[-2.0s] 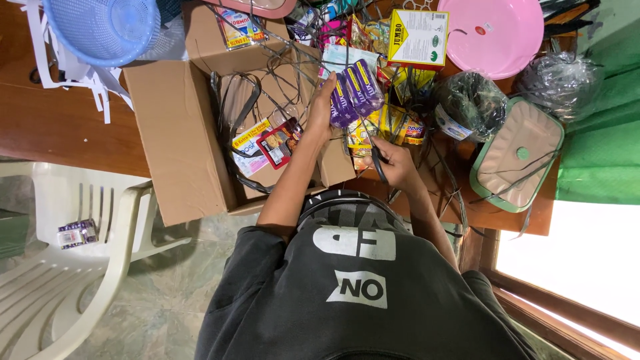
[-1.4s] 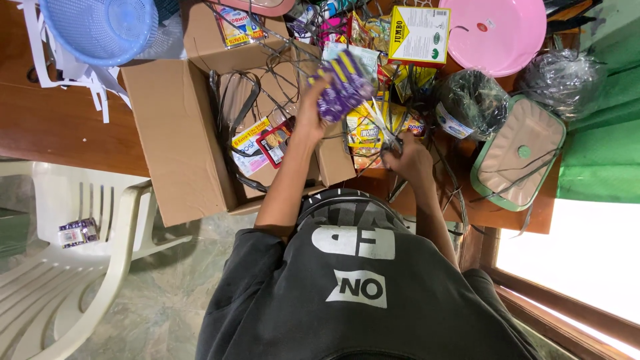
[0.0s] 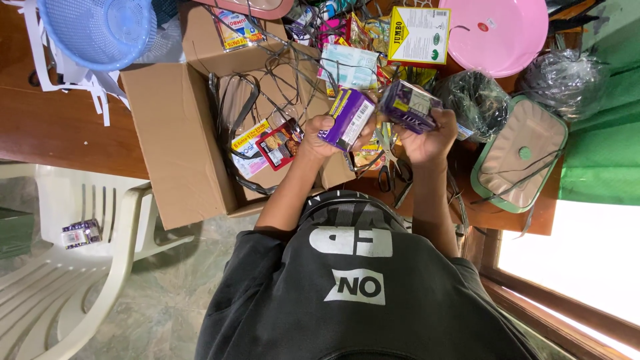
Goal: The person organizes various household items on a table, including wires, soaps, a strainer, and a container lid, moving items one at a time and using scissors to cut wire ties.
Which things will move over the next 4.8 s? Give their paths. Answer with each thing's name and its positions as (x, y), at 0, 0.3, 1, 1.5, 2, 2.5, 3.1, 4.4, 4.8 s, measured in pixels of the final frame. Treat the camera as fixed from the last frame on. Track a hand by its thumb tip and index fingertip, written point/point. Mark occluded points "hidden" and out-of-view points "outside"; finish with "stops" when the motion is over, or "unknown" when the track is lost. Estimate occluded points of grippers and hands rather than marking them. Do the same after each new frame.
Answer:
purple Lux soap bar: (337, 112) (325, 99) (311, 93) (269, 85) (259, 87) (259, 83) hidden (272, 92) (272, 92)
purple Lux soap bar: (352, 120) (339, 107) (324, 82) (285, 79) (273, 78) (273, 87) hidden (256, 112) (256, 112)
purple Lux soap bar: (415, 102) (419, 92) (364, 93) (309, 105) (303, 103) (287, 129) (295, 139) stops
purple Lux soap bar: (407, 114) (412, 104) (357, 105) (311, 88) (301, 141) (293, 173) stops
clear plastic wrapper: (380, 105) (372, 96) (333, 87) (283, 90) (269, 95) (269, 96) (268, 86) (435, 194) (446, 186)
left hand: (326, 121)/(371, 105) (315, 112)/(356, 93) (323, 97)/(324, 80) (285, 85)/(272, 58) (279, 91)/(261, 61) (263, 77)/(261, 61) (253, 70)/(260, 62) (363, 109)/(365, 95) (363, 108)/(365, 95)
right hand: (436, 110)/(410, 86) (442, 101)/(414, 81) (374, 99)/(365, 86) (318, 118)/(313, 91) (299, 115)/(291, 93) (300, 104)/(289, 96) (312, 88)/(304, 84) (430, 202)/(431, 195) (477, 166)/(494, 163)

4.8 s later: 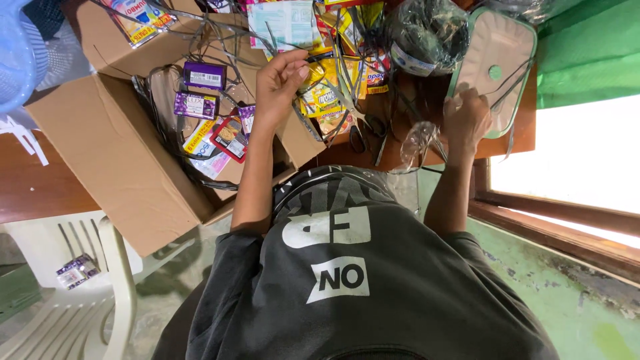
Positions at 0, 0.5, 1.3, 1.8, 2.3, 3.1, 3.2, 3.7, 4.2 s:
green-rimmed lidded container: (493, 73) (492, 74) (327, 30) (250, 38) (217, 36) (193, 50) (189, 52) (207, 63) (267, 63)
left hand: (306, 71)/(305, 55) (303, 73)/(302, 59) (339, 95)/(292, 33) (263, 75)/(247, 50) (226, 73)/(195, 50) (179, 85)/(190, 56) (174, 85)/(184, 56) (177, 85)/(191, 56) (212, 84)/(223, 49)
right hand: (445, 102)/(462, 94) (473, 91)/(497, 85) (351, 94)/(368, 70) (322, 86)/(341, 44) (386, 65)/(383, 53) (366, 60)/(361, 56) (366, 57)/(360, 56) (358, 96)/(355, 95) (337, 33)/(335, 36)

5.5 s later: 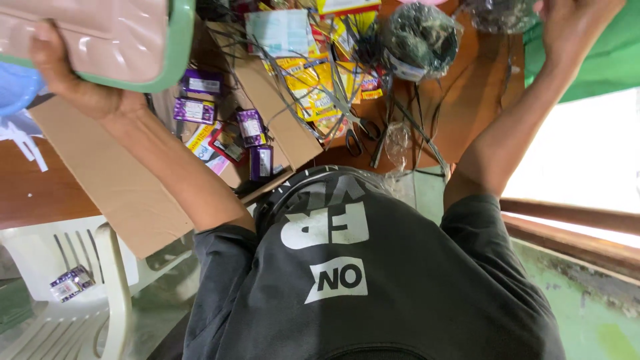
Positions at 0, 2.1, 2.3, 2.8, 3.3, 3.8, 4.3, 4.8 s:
green-rimmed lidded container: (100, 35) hidden hidden outside outside outside outside outside

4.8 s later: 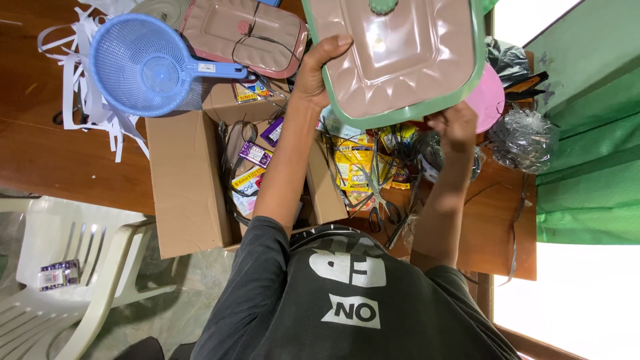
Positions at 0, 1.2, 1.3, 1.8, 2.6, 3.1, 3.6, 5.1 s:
green-rimmed lidded container: (395, 45) (381, 45) (378, 43) (379, 47) (380, 63) (375, 85) (369, 92) (356, 109)
black raffia string: hidden (433, 214) (435, 216) (442, 200) (411, 190) (422, 121) (428, 77) (379, 104)
left hand: (341, 44)/(359, 33) (349, 50)/(340, 13) (344, 53)/(337, 18) (345, 61)/(343, 35) (348, 74)/(349, 47) (344, 108)/(347, 84) (339, 113)/(345, 104) (377, 89)/(380, 98)
right hand: (444, 99)/(435, 97) (391, 172)/(398, 174) (397, 176)/(406, 177) (446, 197)/(455, 190) (406, 180)/(407, 178) (428, 105)/(424, 104) (430, 81)/(425, 74) (397, 126)/(401, 125)

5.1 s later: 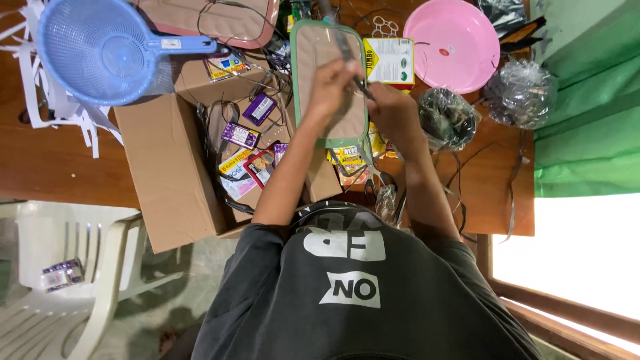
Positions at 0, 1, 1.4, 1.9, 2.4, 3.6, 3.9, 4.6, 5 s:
black-handled scissors: (372, 170) (372, 170) (372, 170) (372, 170) (372, 170) (381, 167) (404, 163) (383, 151) (382, 128)
black raffia string: (355, 78) (377, 133) (381, 71) (367, 52) (394, 62) (376, 69) (379, 59) (377, 63) (374, 70)
left hand: (351, 63)/(356, 72) (326, 80)/(313, 92) (390, 76)/(369, 46) (289, 55)/(286, 55) (382, 69)/(372, 63) (360, 63)/(353, 67) (353, 55)/(347, 61) (356, 59)/(352, 67) (361, 68)/(359, 74)
right hand: (376, 100)/(380, 98) (447, 54)/(443, 42) (392, 65)/(388, 50) (453, 55)/(450, 54) (418, 59)/(412, 49) (385, 181)/(397, 178) (409, 180)/(418, 170) (376, 175)/(369, 168) (390, 148)/(370, 148)

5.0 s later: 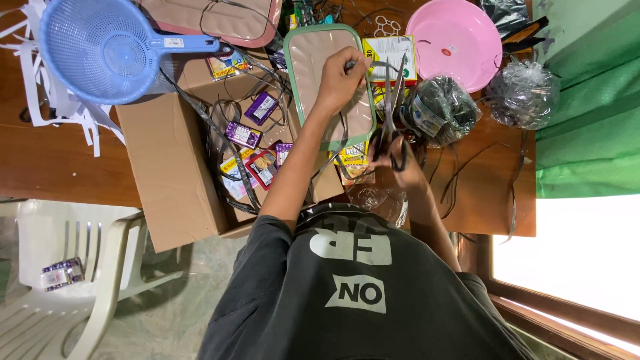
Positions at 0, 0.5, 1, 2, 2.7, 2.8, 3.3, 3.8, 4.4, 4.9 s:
black-handled scissors: (389, 125) (396, 104) (390, 112) (390, 119) (396, 112) (396, 114) (395, 116) (396, 114) (395, 116) (408, 112)
black raffia string: (380, 65) (369, 85) (378, 79) (373, 99) (380, 88) (379, 91) (377, 100) (373, 103) (380, 109) (380, 101)
left hand: (367, 62)/(365, 68) (361, 78)/(364, 82) (382, 73)/(374, 75) (380, 80)/(382, 85) (386, 76)/(384, 81) (386, 77)/(384, 83) (386, 81)/(384, 86) (390, 80)/(385, 88) (392, 80)/(389, 87) (384, 71)/(382, 78)
right hand: (396, 145)/(375, 144) (408, 124)/(385, 134) (396, 130)/(380, 141) (397, 139)/(380, 145) (402, 133)/(386, 142) (401, 132)/(387, 145) (405, 137)/(382, 142) (406, 136)/(381, 144) (401, 135)/(385, 139) (411, 131)/(392, 133)

